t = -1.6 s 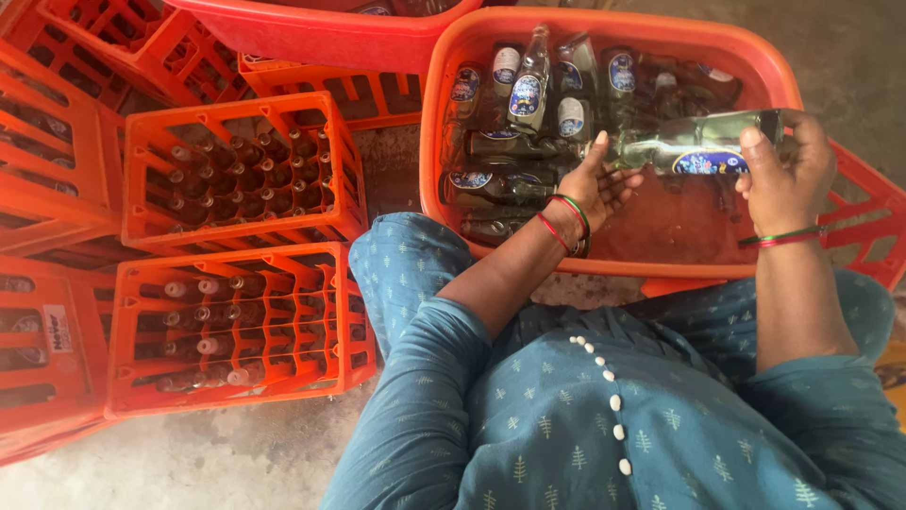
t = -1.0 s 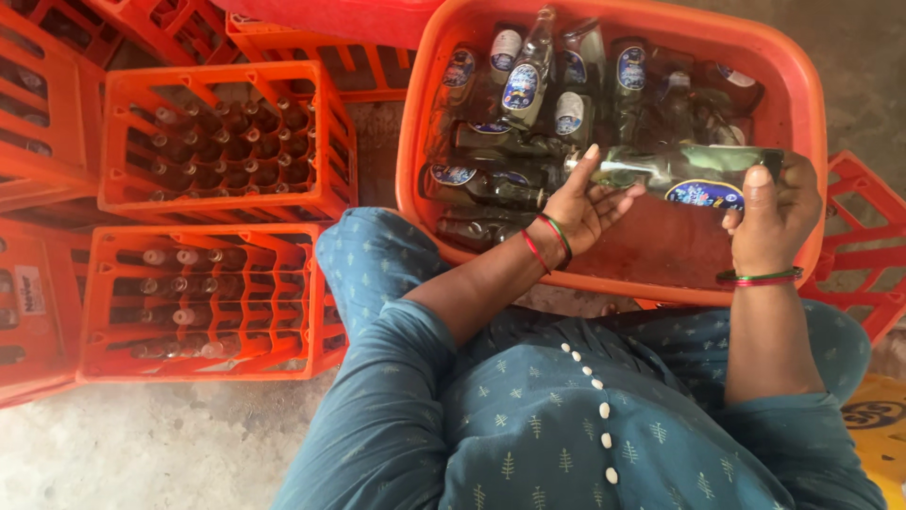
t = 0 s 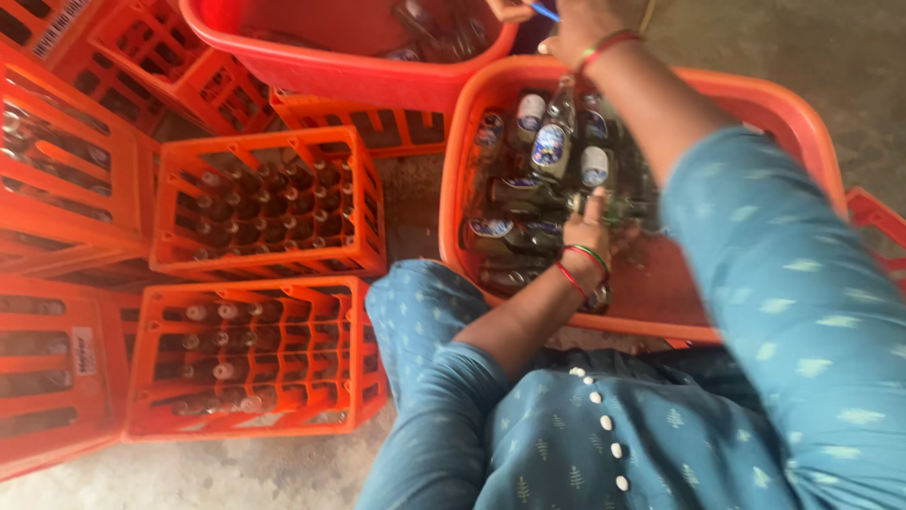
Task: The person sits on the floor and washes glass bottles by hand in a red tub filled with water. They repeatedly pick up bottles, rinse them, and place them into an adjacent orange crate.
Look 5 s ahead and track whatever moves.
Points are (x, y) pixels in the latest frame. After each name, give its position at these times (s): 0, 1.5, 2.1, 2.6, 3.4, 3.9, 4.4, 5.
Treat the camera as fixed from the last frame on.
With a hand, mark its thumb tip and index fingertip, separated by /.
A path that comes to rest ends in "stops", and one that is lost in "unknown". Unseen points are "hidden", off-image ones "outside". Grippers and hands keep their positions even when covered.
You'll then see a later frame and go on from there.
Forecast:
clear glass bottle with blue label: (623, 210) (673, 195) (726, 177) (741, 176) stops
left hand: (596, 191)/(601, 201) (581, 177)/(600, 184) (617, 168)/(658, 186) (623, 167)/(667, 189) (631, 168)/(669, 193) stops
right hand: (539, 43)/(554, 3) (720, 220)/(723, 167) (767, 184)/(796, 146) (796, 175)/(819, 140) (794, 183)/(818, 149) stops

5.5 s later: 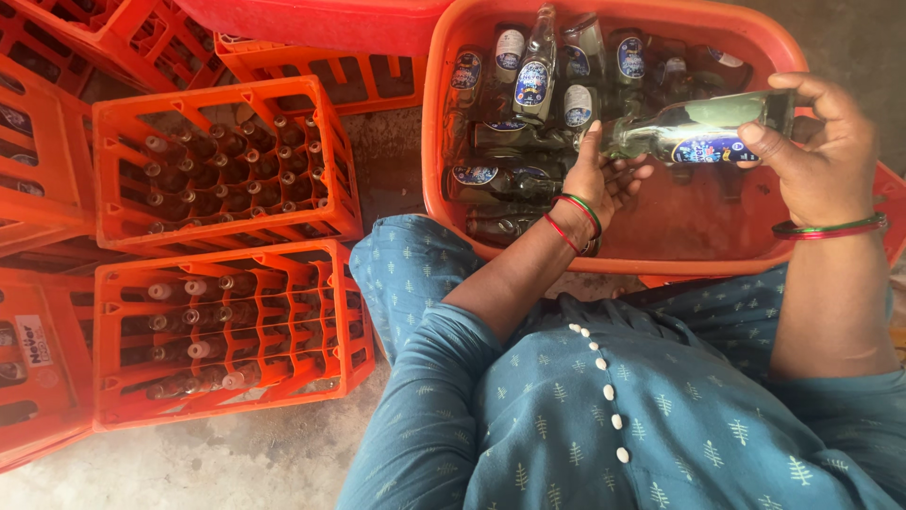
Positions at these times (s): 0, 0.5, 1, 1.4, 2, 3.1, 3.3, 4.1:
clear glass bottle with blue label: (699, 130) (703, 123) (678, 138) (688, 156) (702, 164) (579, 106) (585, 100) (653, 94)
left hand: (591, 125)/(631, 148) (593, 121)/(632, 143) (577, 124)/(609, 145) (588, 140)/(610, 157) (597, 162)/(632, 188) (594, 52)/(588, 57) (596, 49)/(589, 47) (603, 51)/(606, 31)
right hand: (747, 130)/(774, 85) (751, 121)/(778, 74) (725, 143)/(748, 110) (746, 162)/(776, 132) (768, 147)/(808, 120) (680, 18)/(654, 44) (699, 68)/(680, 79) (683, 121)/(692, 72)

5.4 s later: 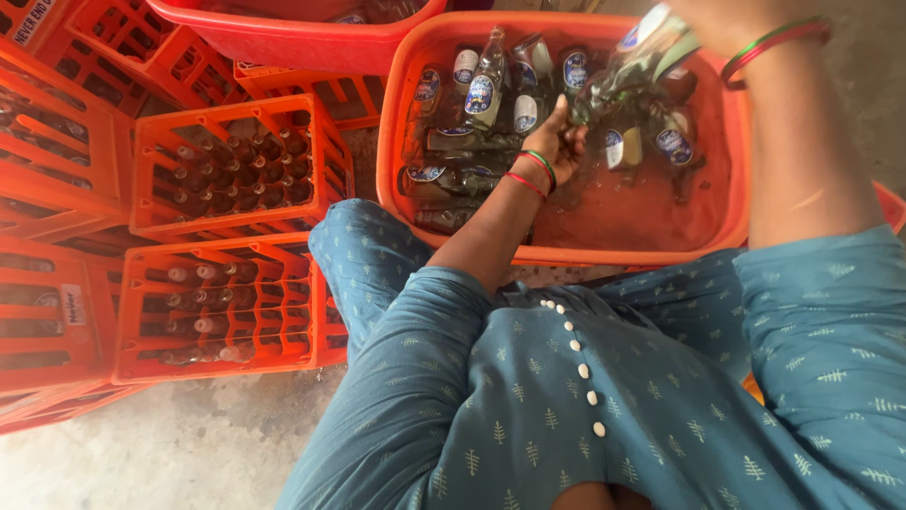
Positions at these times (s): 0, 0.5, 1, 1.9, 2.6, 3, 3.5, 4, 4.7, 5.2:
clear glass bottle with blue label: (634, 60) (665, 125) (786, 262) hidden hidden hidden hidden hidden hidden hidden
clear glass bottle with blue label: (528, 111) (528, 111) (528, 111) (528, 111) (528, 111) (575, 167) (601, 160) (593, 167) (645, 152) (617, 172)
left hand: (561, 99)/(569, 122) (655, 77)/(645, 71) (739, 168)/(729, 148) (523, 215)/(518, 203) (549, 228)/(560, 222) (589, 126)/(569, 97) (553, 145)/(542, 137) (552, 144)/(548, 151) (566, 126)/(562, 129) (553, 145)/(547, 147)

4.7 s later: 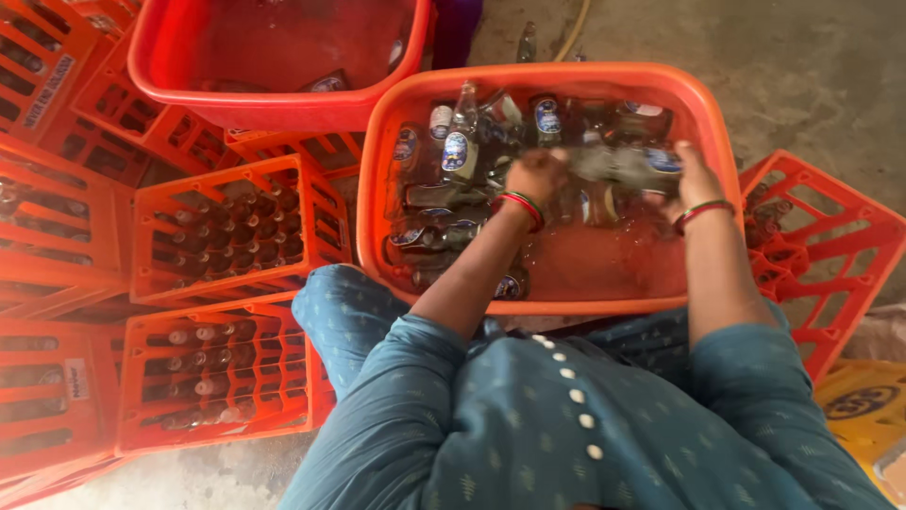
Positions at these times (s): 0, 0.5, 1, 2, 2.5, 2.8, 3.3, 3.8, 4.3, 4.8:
clear glass bottle with blue label: (623, 166) (599, 187) (591, 174) (596, 163) (588, 164) (570, 159) (552, 192) (572, 179) stops
left hand: (549, 149)/(546, 152) (538, 167)/(534, 169) (537, 155)/(536, 149) (518, 137)/(518, 138) (520, 137)/(505, 136) (516, 129)/(501, 125) (496, 168)/(499, 178) (503, 173)/(516, 184) (502, 176)/(520, 190) (506, 178)/(526, 194)
right hand: (662, 157)/(649, 162) (658, 156)/(642, 159) (671, 150)/(644, 156) (645, 152)/(624, 160) (629, 160)/(615, 148) (621, 142)/(581, 162) (597, 180)/(580, 190) (622, 172)/(627, 168) (629, 164)/(636, 163) (631, 161)/(640, 162)

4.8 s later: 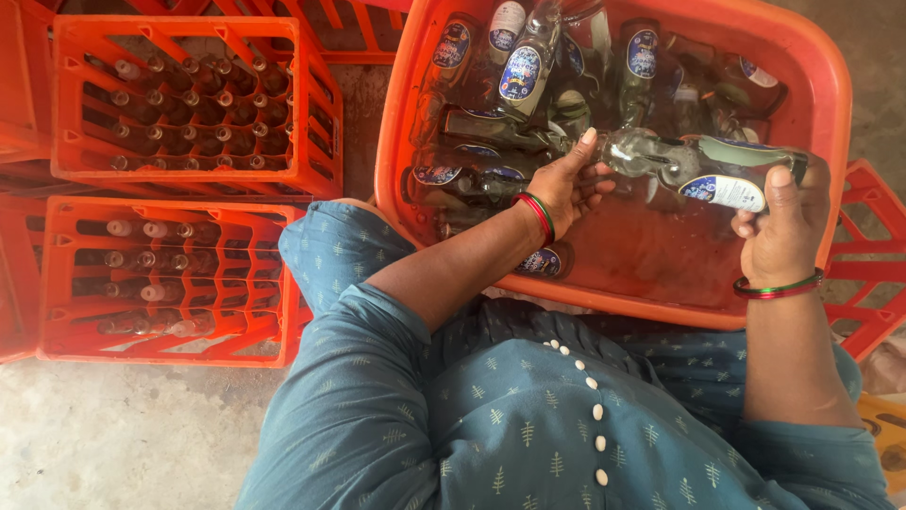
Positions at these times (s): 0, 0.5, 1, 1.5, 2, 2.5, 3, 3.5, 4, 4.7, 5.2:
clear glass bottle with blue label: (701, 169) (704, 172) (710, 177) (709, 186) (694, 169) (657, 203) (656, 205) (655, 208) (654, 200) (739, 165) (759, 151)
left hand: (590, 131)/(601, 157) (591, 137)/(605, 164) (597, 148)/(610, 177) (596, 163)/(610, 195) (593, 131)/(600, 158) (613, 175)/(606, 178) (609, 182)/(597, 176) (610, 186)/(601, 176) (606, 178)/(597, 170) (640, 152)/(640, 151) (651, 148)/(658, 140)
right hand: (784, 169)/(779, 166) (790, 175)/(790, 163) (786, 186)/(798, 164) (768, 195)/(793, 165) (751, 197)/(783, 162) (700, 206)/(693, 202) (693, 208)/(684, 211) (690, 210)/(687, 211) (695, 205)/(690, 201) (836, 172)/(852, 149) (863, 155)/(884, 135)

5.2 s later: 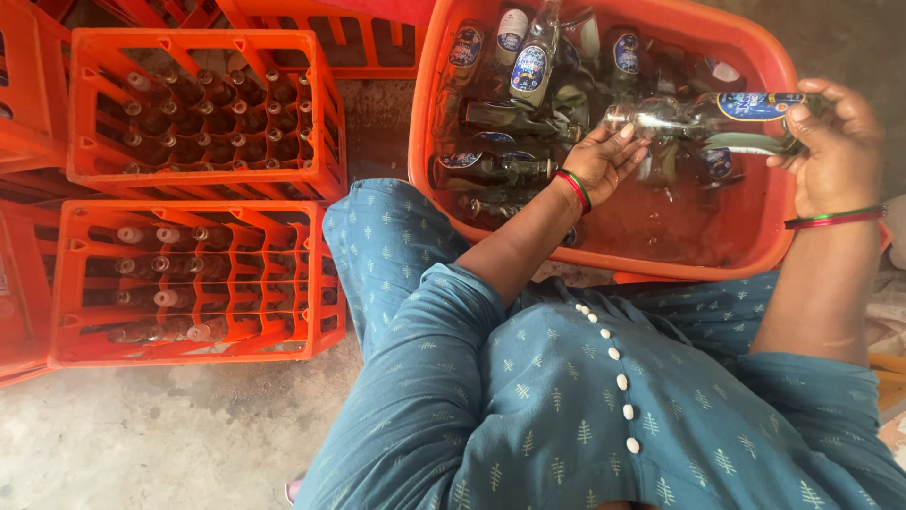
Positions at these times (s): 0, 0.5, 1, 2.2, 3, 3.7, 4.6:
clear glass bottle with blue label: (715, 122) (722, 113) (660, 137) (593, 137) (640, 129) (654, 144) (671, 112)
left hand: (626, 129)/(632, 124) (624, 123)/(630, 112) (603, 95)/(615, 93) (625, 124)/(617, 92) (652, 55)/(605, 68) (588, 106)/(590, 126) (603, 95)/(622, 126)
right hand: (793, 114)/(806, 97) (772, 140)/(804, 108) (710, 181)/(739, 146) (697, 97)/(687, 106) (663, 175)/(668, 132) (713, 136)/(705, 124) (733, 72)/(726, 91)

